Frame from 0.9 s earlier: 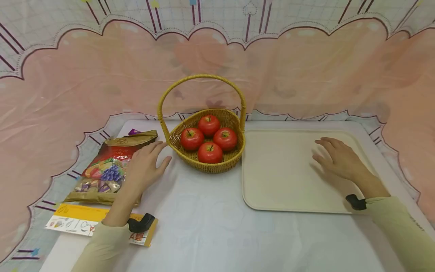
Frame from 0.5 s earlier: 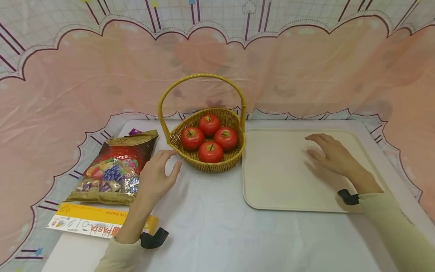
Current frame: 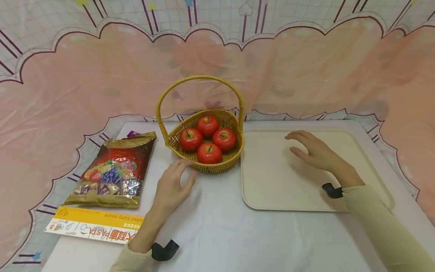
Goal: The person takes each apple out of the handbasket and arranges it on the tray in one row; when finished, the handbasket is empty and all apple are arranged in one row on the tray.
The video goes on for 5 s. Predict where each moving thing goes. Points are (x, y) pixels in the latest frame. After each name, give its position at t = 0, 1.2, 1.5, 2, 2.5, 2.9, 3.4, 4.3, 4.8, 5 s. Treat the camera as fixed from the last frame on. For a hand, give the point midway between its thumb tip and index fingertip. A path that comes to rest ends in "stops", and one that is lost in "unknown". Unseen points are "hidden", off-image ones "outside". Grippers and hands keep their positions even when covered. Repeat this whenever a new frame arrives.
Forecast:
left hand: (191, 168) (229, 185) (237, 186) (246, 193) (245, 205) stops
right hand: (284, 144) (249, 140) (241, 141) (228, 140) (217, 140) (213, 142) (211, 144) (212, 146) (213, 142) (213, 141)

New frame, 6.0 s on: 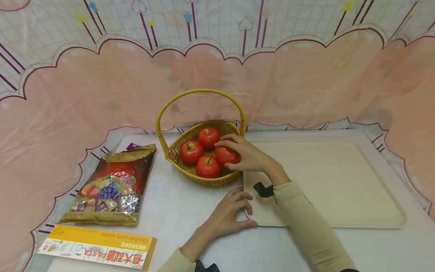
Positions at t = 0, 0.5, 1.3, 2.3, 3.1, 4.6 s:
red apple: (227, 153) (230, 153) (236, 150) (247, 147) (254, 146) (259, 153)
right hand: (216, 156) (219, 155) (225, 152) (237, 148) (242, 147) (247, 153)

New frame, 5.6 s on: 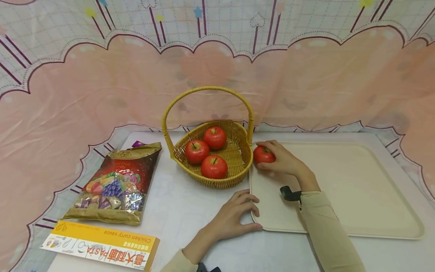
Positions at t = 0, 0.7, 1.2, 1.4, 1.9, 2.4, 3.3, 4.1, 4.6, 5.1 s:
right hand: (253, 154) (253, 149) (247, 149) (245, 149) (229, 156) (218, 163) (205, 169) stops

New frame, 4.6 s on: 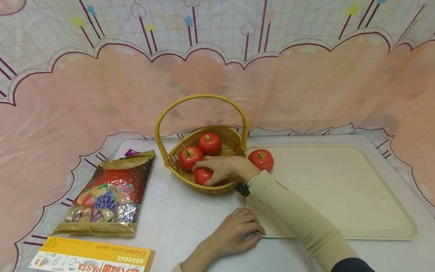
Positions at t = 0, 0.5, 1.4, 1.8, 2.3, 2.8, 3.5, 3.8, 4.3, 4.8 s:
red apple: (206, 175) (209, 175) (215, 172) (219, 171) (224, 168) (229, 164) (239, 161) (242, 160) (249, 158) (256, 154)
right hand: (195, 178) (198, 176) (204, 172) (207, 171) (213, 168) (218, 164) (228, 162) (232, 160) (238, 158) (245, 153)

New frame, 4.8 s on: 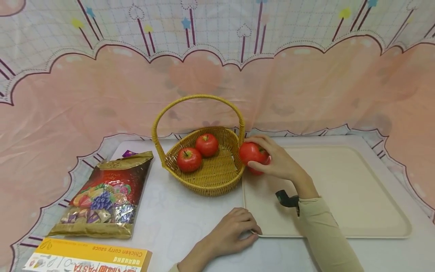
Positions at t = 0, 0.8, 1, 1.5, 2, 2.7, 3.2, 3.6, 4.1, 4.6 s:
red apple: (253, 154) (263, 153) (266, 153) (271, 154) (277, 154) (283, 156) (283, 159) stops
right hand: (242, 153) (252, 151) (255, 151) (260, 151) (266, 150) (272, 152) (271, 156) (271, 158) (270, 158) (269, 155)

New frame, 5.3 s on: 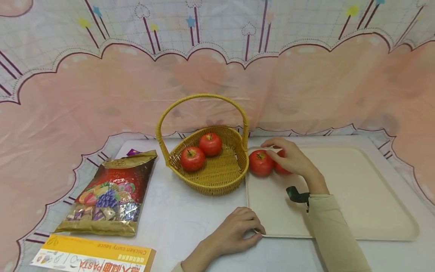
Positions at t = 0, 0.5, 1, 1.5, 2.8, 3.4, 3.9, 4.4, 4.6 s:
right hand: (260, 151) (245, 152) (233, 155) (224, 152) (204, 144) (200, 143) (200, 145) (200, 151) (200, 152)

